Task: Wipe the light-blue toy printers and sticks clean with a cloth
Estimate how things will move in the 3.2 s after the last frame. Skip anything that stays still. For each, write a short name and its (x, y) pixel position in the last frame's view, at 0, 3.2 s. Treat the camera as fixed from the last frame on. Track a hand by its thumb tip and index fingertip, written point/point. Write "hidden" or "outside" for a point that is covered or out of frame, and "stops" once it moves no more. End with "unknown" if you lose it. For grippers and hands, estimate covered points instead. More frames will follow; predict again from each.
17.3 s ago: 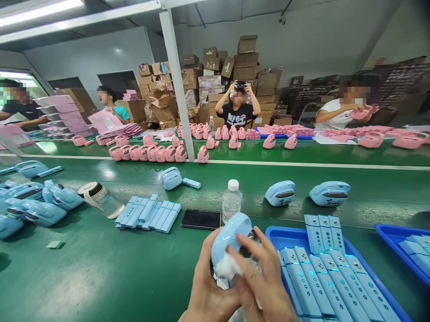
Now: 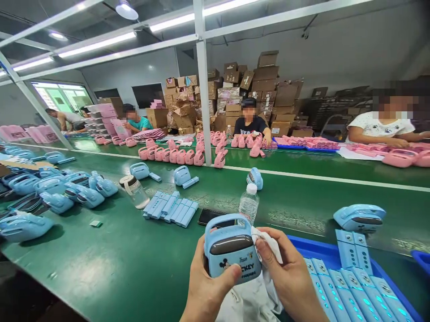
light-blue toy printer: (232, 250) (280, 183)
left hand: (239, 261)/(220, 232) (190, 223)/(188, 218)

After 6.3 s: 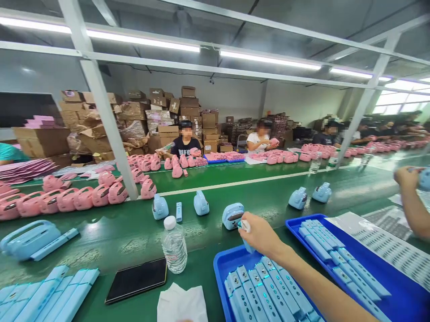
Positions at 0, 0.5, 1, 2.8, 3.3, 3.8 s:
white wiping cloth: (245, 225) (199, 262) (184, 268) (239, 220) (227, 203) (226, 224)
light-blue toy printer: (232, 216) (232, 216) (232, 216) (232, 216) (232, 216) (201, 244)
light-blue toy stick: (247, 240) (197, 317) (179, 316) (221, 197) (217, 200) (206, 206)
right hand: (239, 228)/(240, 227) (212, 278)/(193, 265) (201, 296)/(187, 271) (224, 202)/(228, 206) (218, 202)/(220, 201) (223, 228)/(212, 232)

